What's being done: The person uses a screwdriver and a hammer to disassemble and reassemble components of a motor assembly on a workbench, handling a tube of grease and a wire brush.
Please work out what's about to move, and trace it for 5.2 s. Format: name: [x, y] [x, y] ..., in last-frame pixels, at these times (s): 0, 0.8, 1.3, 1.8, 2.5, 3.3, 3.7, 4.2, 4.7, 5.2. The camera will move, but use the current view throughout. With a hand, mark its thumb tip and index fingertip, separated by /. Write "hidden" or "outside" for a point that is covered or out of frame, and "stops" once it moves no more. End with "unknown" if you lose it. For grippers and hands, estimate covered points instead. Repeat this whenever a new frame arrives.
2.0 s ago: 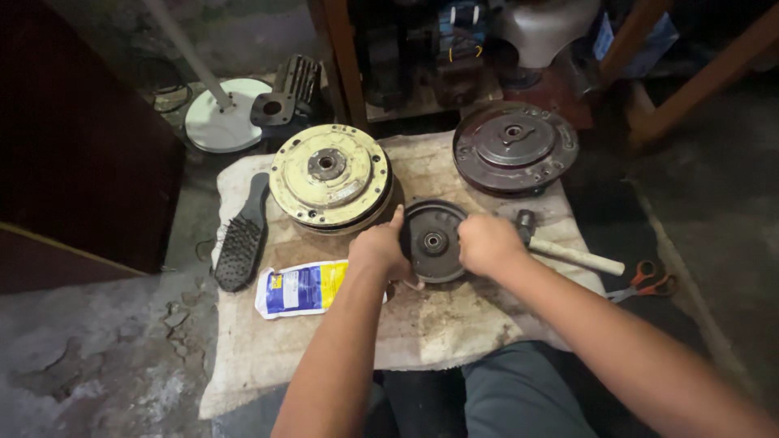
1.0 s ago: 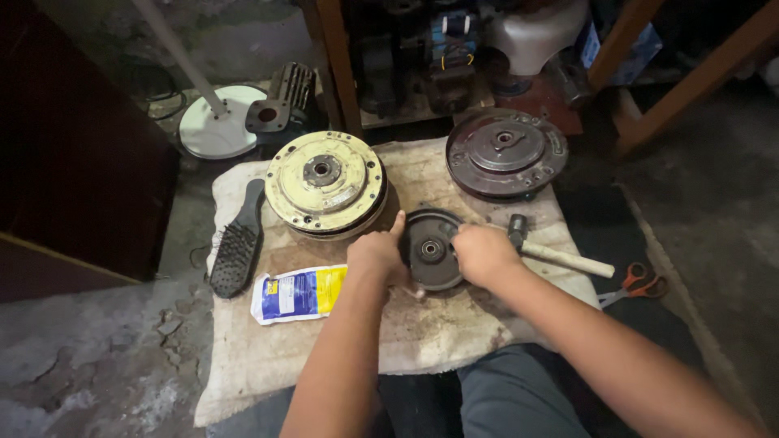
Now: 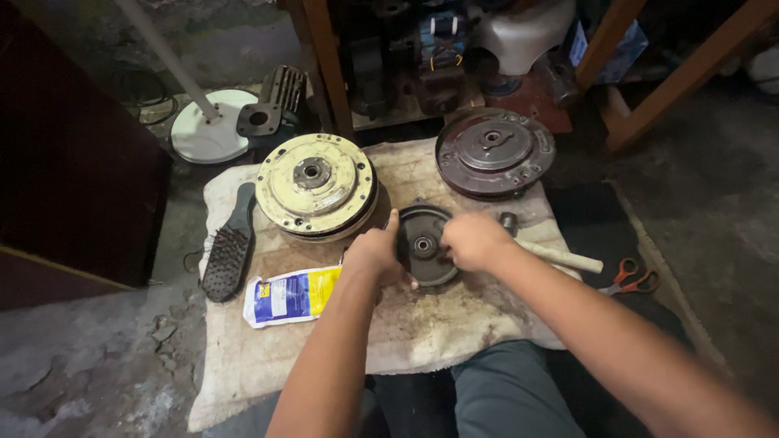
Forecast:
dark scrap of sandpaper: hidden hidden [439, 266] hidden hidden hidden [443, 264] [445, 258] [450, 252] hidden
right hand: [456, 255]/[451, 251] [440, 272]/[432, 266] [454, 269]/[445, 262] [432, 272]/[423, 268] [424, 276]/[418, 268] [427, 260]/[421, 254] [447, 263]/[441, 260] [452, 264]/[443, 260] [459, 255]/[451, 251] [459, 249]/[453, 248]

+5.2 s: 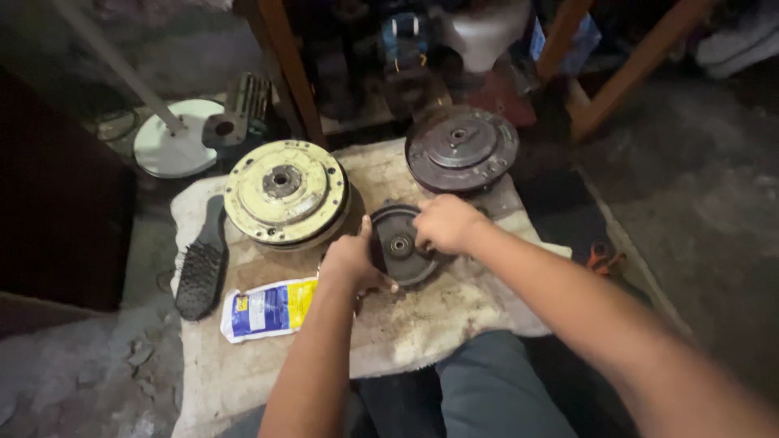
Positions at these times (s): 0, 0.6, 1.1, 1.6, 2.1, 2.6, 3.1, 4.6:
small grey round motor end cover: [400, 245] [403, 241] [397, 236] [399, 220] [400, 247] [400, 242] [404, 233] [401, 244]
left hand: [388, 294]/[362, 213] [391, 293]/[363, 209] [387, 286]/[359, 204] [386, 262]/[360, 192] [392, 297]/[356, 219] [387, 298]/[354, 216] [378, 282]/[360, 212] [379, 293]/[364, 217]
right hand: [433, 246]/[428, 246] [410, 265]/[405, 262] [426, 232]/[418, 230] [418, 227]/[421, 230] [418, 241]/[418, 236] [387, 263]/[380, 264] [377, 242]/[378, 241] [394, 278]/[393, 272]

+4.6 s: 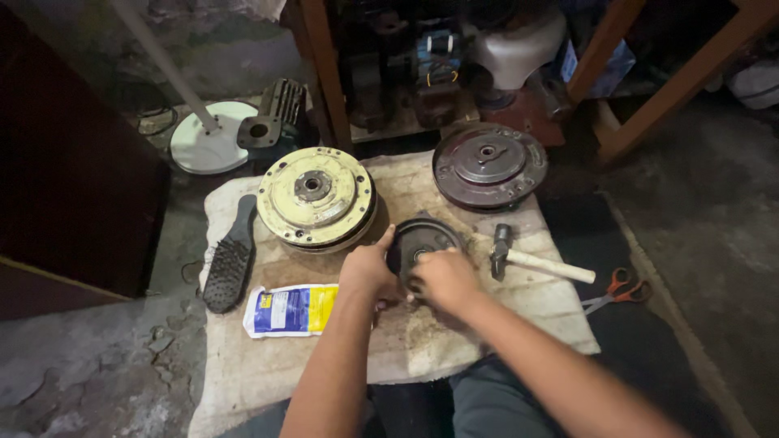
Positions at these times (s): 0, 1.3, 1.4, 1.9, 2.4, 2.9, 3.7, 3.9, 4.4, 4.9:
dark scrap of sandpaper: [414, 283] hidden hidden [415, 278] [443, 241] hidden hidden hidden [432, 246] [458, 223]
right hand: [416, 286]/[415, 280] [404, 279]/[404, 273] [405, 279]/[403, 276] [421, 282]/[413, 274] [436, 242]/[436, 234] [405, 261]/[405, 244] [400, 273]/[399, 253] [412, 250]/[427, 232] [426, 249]/[426, 241] [489, 267]/[496, 230]

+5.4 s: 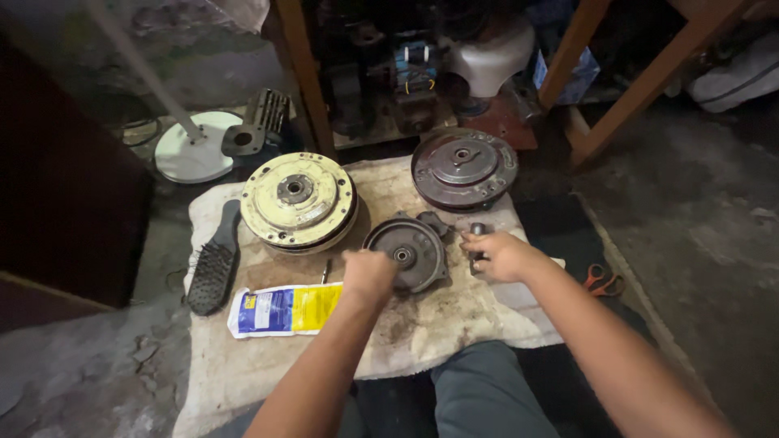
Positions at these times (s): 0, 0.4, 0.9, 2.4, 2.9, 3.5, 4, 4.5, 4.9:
small grey round motor end cover: [404, 255] [404, 252] [418, 245] [401, 258] stops
green-handled screwdriver: hidden hidden hidden hidden hidden [492, 205] [492, 204] [499, 200] [421, 209]
left hand: [384, 276]/[381, 274] [418, 288]/[416, 282] [384, 209]/[385, 219] [397, 276]/[384, 251] [403, 288]/[389, 257] stops
right hand: [478, 268]/[461, 244] [475, 275]/[462, 244] [474, 273]/[460, 242] [476, 275]/[460, 245] [477, 230]/[487, 216] [481, 209]/[493, 212] [478, 204]/[494, 199] [518, 197]/[528, 192] [432, 188]/[435, 176]

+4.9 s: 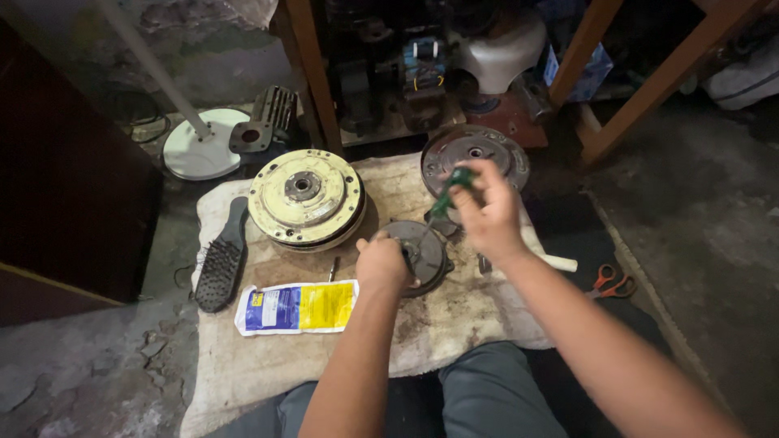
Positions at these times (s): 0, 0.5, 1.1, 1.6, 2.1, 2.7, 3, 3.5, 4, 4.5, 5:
green-handled screwdriver: [439, 207] [425, 226] [427, 226] [422, 229] [403, 250] [426, 221] [424, 220] [431, 221] [461, 219] [463, 222] [426, 217]
left hand: [412, 287]/[398, 256] [409, 287]/[397, 257] [408, 287]/[397, 256] [408, 286]/[397, 255] [416, 259]/[411, 239] [401, 263]/[398, 248] [409, 286]/[397, 255] stops
right hand: [451, 185]/[455, 173] [425, 215]/[438, 196] [426, 212]/[447, 198] [412, 224]/[421, 198] [386, 257]/[385, 234] [425, 191]/[433, 184] [416, 197]/[421, 188] [429, 191]/[439, 184] [477, 188]/[484, 184] [483, 195]/[492, 189] [423, 187]/[433, 179]

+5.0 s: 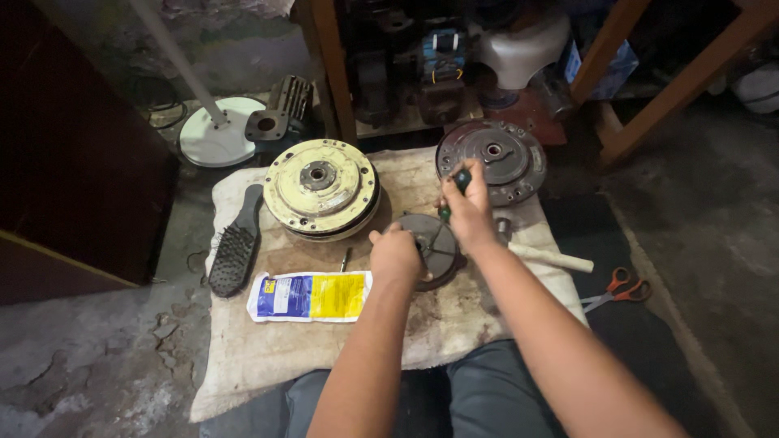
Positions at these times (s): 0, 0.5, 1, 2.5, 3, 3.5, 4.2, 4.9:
left hand: [422, 280]/[413, 249] [422, 280]/[414, 243] [423, 280]/[413, 245] [426, 252]/[415, 249] [434, 246]/[421, 245] [428, 251]/[417, 250] [431, 284]/[414, 249] [427, 288]/[412, 234]
right hand: [444, 181]/[454, 173] [469, 164]/[457, 181] [455, 160]/[446, 177] [464, 165]/[449, 183] [454, 172]/[440, 186] [438, 161]/[431, 175] [465, 164]/[462, 177] [468, 166]/[463, 180]

